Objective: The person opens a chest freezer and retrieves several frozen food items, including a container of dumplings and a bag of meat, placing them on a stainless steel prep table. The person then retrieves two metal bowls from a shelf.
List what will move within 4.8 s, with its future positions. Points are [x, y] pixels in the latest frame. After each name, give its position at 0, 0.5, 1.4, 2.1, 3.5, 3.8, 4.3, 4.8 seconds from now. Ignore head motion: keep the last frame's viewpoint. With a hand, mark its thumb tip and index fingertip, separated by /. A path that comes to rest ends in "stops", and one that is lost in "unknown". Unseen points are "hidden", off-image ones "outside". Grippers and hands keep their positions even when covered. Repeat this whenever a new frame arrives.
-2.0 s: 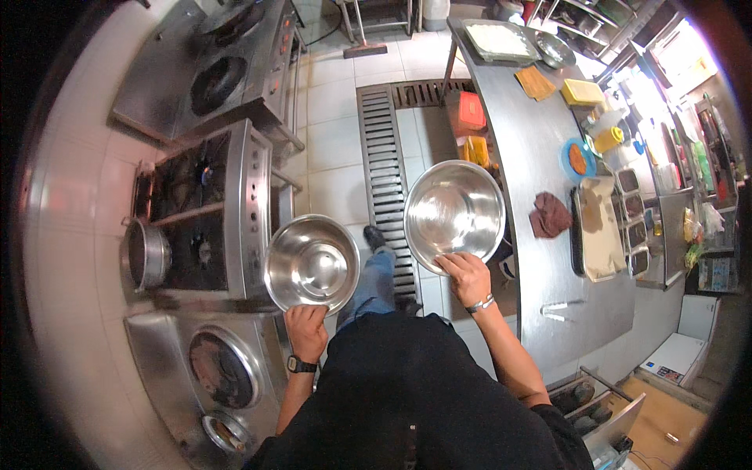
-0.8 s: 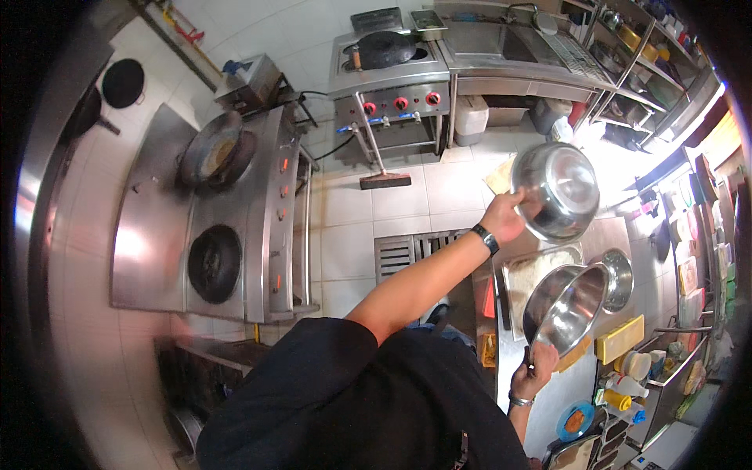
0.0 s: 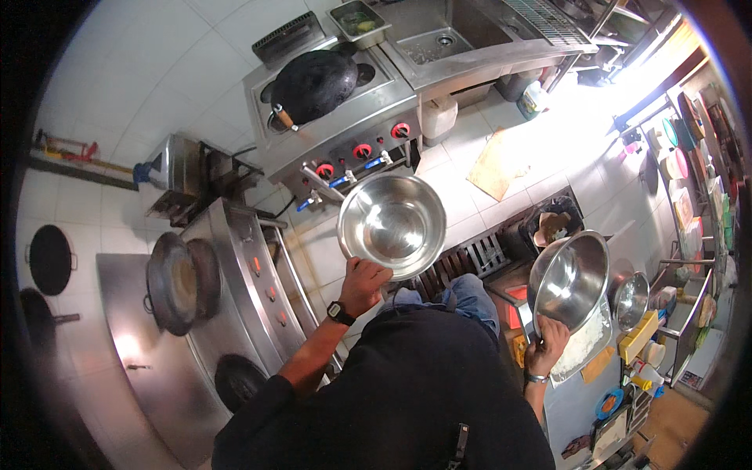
smaller steel mixing bowl: [391, 226] [430, 150] [493, 64] [524, 25] [508, 26] [508, 26] [511, 31] [595, 69]
larger steel mixing bowl: [569, 283] [574, 216] [594, 97] [622, 79] [569, 1] stops
left hand: [379, 282]/[390, 273] [424, 176]/[437, 171] [507, 58]/[516, 57] [535, 22]/[540, 23] [576, 9]/[571, 8] outside [559, 14]/[550, 14] [619, 58]/[619, 59]
right hand: [534, 329]/[540, 318] [554, 252]/[554, 235] [595, 111]/[589, 101] [618, 80]/[615, 78] [639, 92]/[640, 88] [631, 112]/[635, 111] [630, 144]/[631, 145] [648, 77]/[646, 80]

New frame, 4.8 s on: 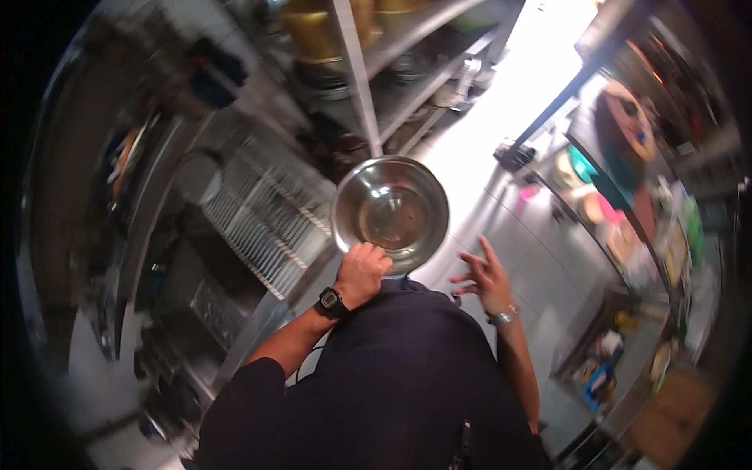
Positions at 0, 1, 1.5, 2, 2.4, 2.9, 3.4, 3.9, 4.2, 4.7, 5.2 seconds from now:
smaller steel mixing bowl: [390, 215] [495, 288] [566, 308] [643, 339] [585, 272] [517, 244] [482, 254] [506, 314] [510, 311] [523, 308] [523, 308]
round teal plastic lid: [582, 164] [582, 164] [582, 164] [582, 164] [582, 164] [582, 164] [582, 164] [582, 164] [582, 164] [584, 162] [594, 153]
left hand: [382, 265]/[384, 267] [506, 331]/[531, 320] [521, 232]/[538, 227] [626, 200]/[628, 211] [613, 219]/[613, 228] [509, 249]/[501, 256] [499, 271]/[503, 278] [518, 323]/[514, 325] [519, 315]/[512, 317] [526, 312]/[518, 313] [525, 312]/[518, 312]
right hand: [473, 259]/[480, 237] [521, 359]/[527, 345] [591, 377]/[609, 369] [633, 386]/[650, 382] [589, 317]/[589, 309] [562, 248]/[575, 245] [564, 223]/[565, 213] [566, 190]/[566, 173] [576, 194]/[578, 184] [592, 184]/[596, 177] [607, 171]/[610, 170]

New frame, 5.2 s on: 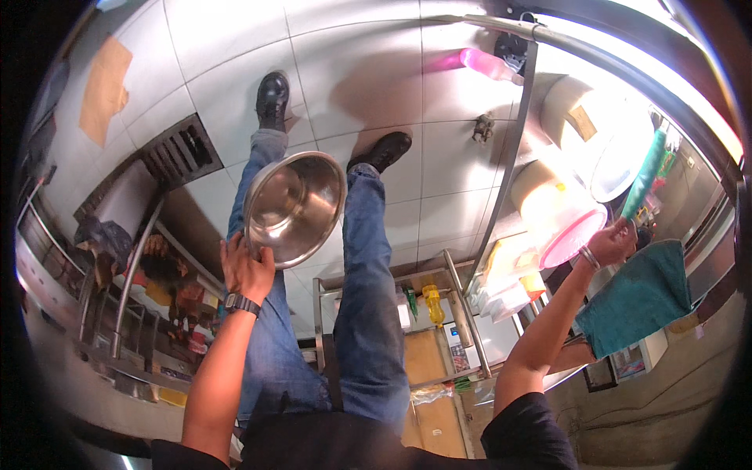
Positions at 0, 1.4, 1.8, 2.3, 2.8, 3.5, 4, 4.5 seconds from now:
smaller steel mixing bowl: [295, 209] [283, 202] [330, 185] [486, 128] [529, 135] [536, 117] stops
round teal plastic lid: [644, 176] hidden [598, 223] stops
left hand: [261, 248]/[254, 235] [251, 239]/[242, 232] [289, 221]/[286, 224] [448, 170]/[439, 173] [490, 157]/[481, 169] [494, 134]/[469, 132] [495, 132]/[475, 129] [497, 129]/[488, 58]
right hand: [623, 215]/[625, 220] [604, 134]/[613, 124] [567, 125]/[578, 121] [566, 121]/[576, 118] [577, 135]/[574, 131] [559, 157]/[604, 157] [606, 141]/[630, 153] [572, 125]/[566, 125]

